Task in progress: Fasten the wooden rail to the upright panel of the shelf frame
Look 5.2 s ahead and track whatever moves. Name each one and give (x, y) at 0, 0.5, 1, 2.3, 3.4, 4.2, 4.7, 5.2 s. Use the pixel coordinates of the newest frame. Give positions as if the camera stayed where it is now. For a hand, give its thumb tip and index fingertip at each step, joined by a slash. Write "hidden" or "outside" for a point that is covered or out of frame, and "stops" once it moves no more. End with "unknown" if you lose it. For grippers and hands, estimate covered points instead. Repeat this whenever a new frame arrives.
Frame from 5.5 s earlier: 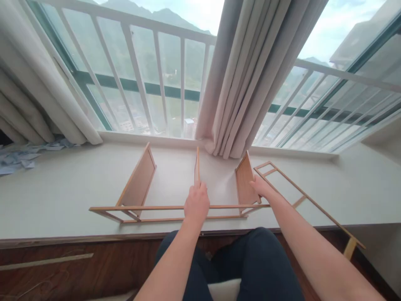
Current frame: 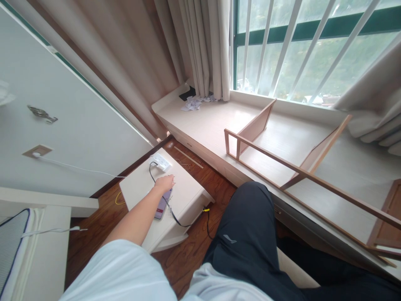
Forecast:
wooden shelf frame with panels: (305, 172) (291, 169) (284, 164) (279, 160) stops
left hand: (172, 183)/(172, 182) (229, 162)/(228, 164) outside outside outside outside outside outside

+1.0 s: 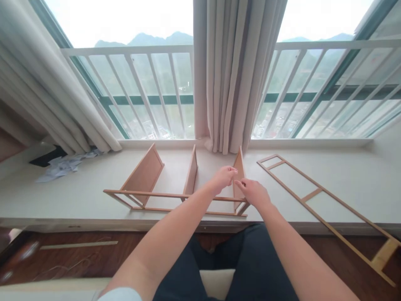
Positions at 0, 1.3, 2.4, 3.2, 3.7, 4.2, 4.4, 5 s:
left hand: (236, 173)/(236, 174) (242, 168)/(245, 169) (247, 174)/(245, 177) (250, 176)/(249, 177) (251, 176)/(249, 176) (252, 177)/(249, 178) stops
right hand: (236, 181)/(241, 190) (242, 180)/(240, 186) (246, 176)/(240, 182) (261, 205)/(259, 219) (254, 203)/(255, 217) (254, 202)/(254, 215) (253, 202)/(255, 216) (252, 200)/(260, 212)

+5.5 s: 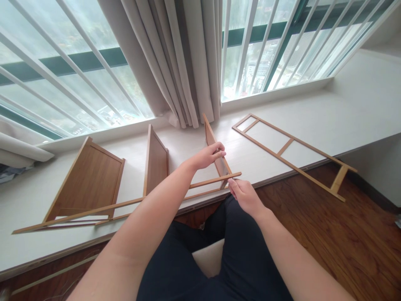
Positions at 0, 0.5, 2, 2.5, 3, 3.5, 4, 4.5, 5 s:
left hand: (226, 153)/(222, 155) (225, 153)/(221, 154) (227, 158)/(228, 157) (232, 178)/(229, 160) (226, 180)/(230, 162) (224, 179)/(229, 163) (231, 182)/(228, 163) stops
right hand: (229, 178)/(235, 195) (230, 178)/(243, 183) (231, 179)/(225, 168) (229, 182)/(226, 167) (228, 179)/(226, 175) (225, 173)/(223, 175) (257, 178)/(257, 186) (251, 204)/(249, 207) (249, 200)/(243, 201)

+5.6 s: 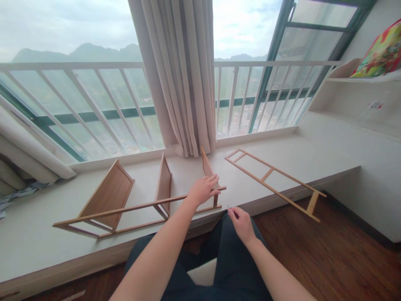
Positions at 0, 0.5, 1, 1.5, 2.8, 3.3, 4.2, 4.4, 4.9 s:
silver hex key: (229, 208) (222, 197) stops
right hand: (229, 209)/(229, 217) (222, 198)/(228, 208) (222, 197)/(228, 207) (222, 197)/(227, 207) (222, 192)/(225, 204) (222, 193)/(228, 204) stops

